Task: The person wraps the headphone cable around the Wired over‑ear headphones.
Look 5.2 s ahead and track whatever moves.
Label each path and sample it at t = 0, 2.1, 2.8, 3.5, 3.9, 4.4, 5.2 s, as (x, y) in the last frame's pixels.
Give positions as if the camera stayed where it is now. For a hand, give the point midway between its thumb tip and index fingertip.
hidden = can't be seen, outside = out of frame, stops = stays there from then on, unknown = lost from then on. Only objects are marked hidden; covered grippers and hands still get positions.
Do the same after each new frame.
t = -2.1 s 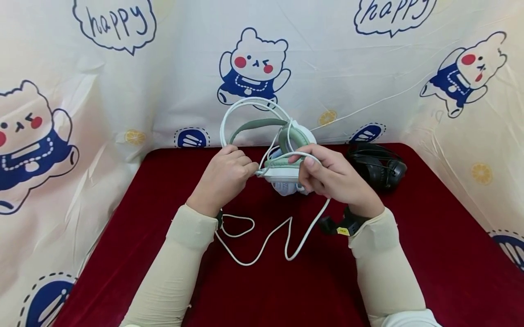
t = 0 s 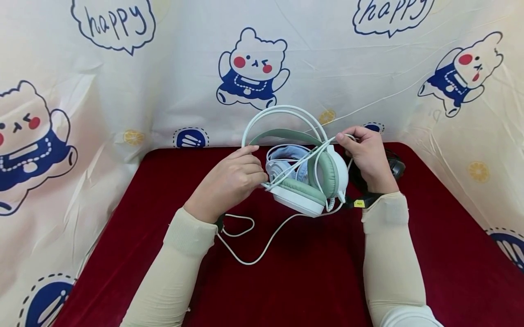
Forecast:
white and green wired headphones: (299, 165) (302, 146) (291, 129) (274, 123) (269, 121) (264, 128) (274, 140)
left hand: (258, 181) (267, 173) (258, 159) (245, 152) (244, 151) (236, 152) (244, 159)

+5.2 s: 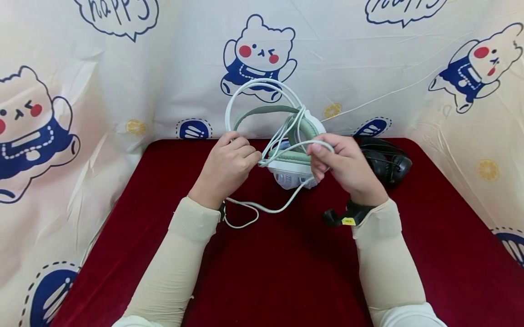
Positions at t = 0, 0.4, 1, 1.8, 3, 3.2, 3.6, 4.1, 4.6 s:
white and green wired headphones: (280, 134) (285, 135) (296, 149) (308, 158) (316, 152) (317, 149) (310, 138) (299, 123) (281, 115)
left hand: (248, 153) (250, 154) (259, 163) (266, 169) (270, 168) (272, 168) (270, 161) (266, 155) (256, 149)
right hand: (303, 152) (329, 128) (350, 125) (351, 124) (332, 127) (317, 128) (294, 131) (268, 147) (254, 171)

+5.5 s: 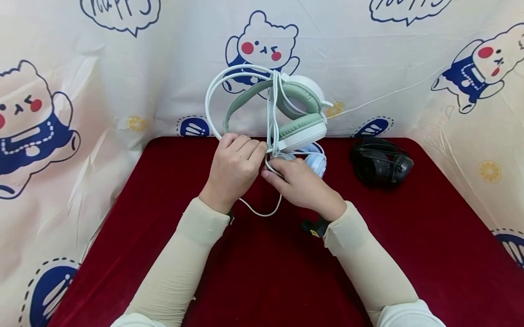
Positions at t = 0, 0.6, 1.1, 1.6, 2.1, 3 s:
white and green wired headphones: (273, 111) (280, 121) (287, 135) (299, 152) (307, 157) (313, 159)
left hand: (256, 145) (259, 149) (260, 155) (263, 163) (265, 162) (269, 164)
right hand: (261, 177) (283, 167) (309, 153) (325, 153) (354, 140) (357, 128)

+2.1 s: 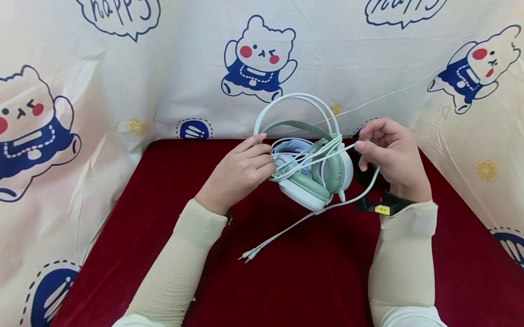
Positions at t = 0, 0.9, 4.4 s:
white and green wired headphones: (305, 158) (311, 160) (337, 169)
left hand: (263, 163) (267, 165) (275, 166)
right hand: (350, 140) (354, 129) unknown

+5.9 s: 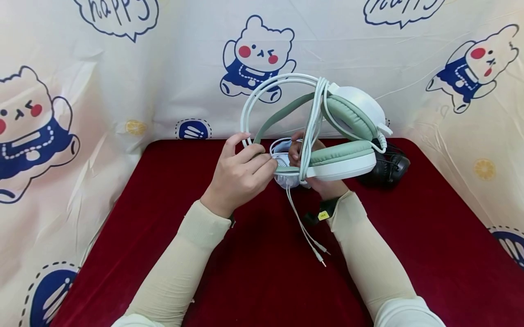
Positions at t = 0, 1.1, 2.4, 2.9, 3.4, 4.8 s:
white and green wired headphones: (316, 131) (272, 104) (260, 103) (261, 111) (259, 117) (282, 137)
left hand: (267, 160) (238, 140) (229, 136) (230, 139) (228, 141) (241, 156)
right hand: (290, 141) (255, 162) (243, 179) (242, 194) (249, 190) (312, 163)

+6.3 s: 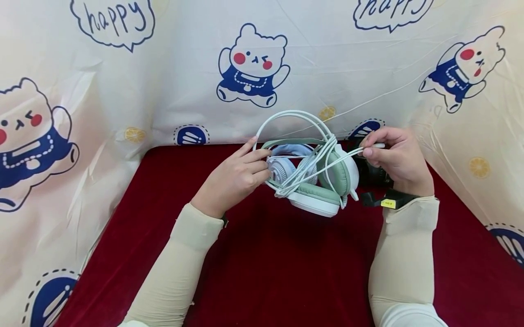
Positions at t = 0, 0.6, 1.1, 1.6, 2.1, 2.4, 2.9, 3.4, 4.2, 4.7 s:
white and green wired headphones: (309, 167) (317, 176) (328, 181) (327, 181) (318, 176) (309, 174) (302, 170) (305, 161) (296, 156) (270, 151)
left hand: (261, 172) (266, 178) (272, 184) (270, 182) (261, 173) (254, 168) (252, 164) (254, 153) (246, 160) (230, 153)
right hand: (357, 148) (362, 143) (358, 140) (352, 139) (340, 140) (325, 148) (315, 146) (320, 141) (314, 137) (290, 138)

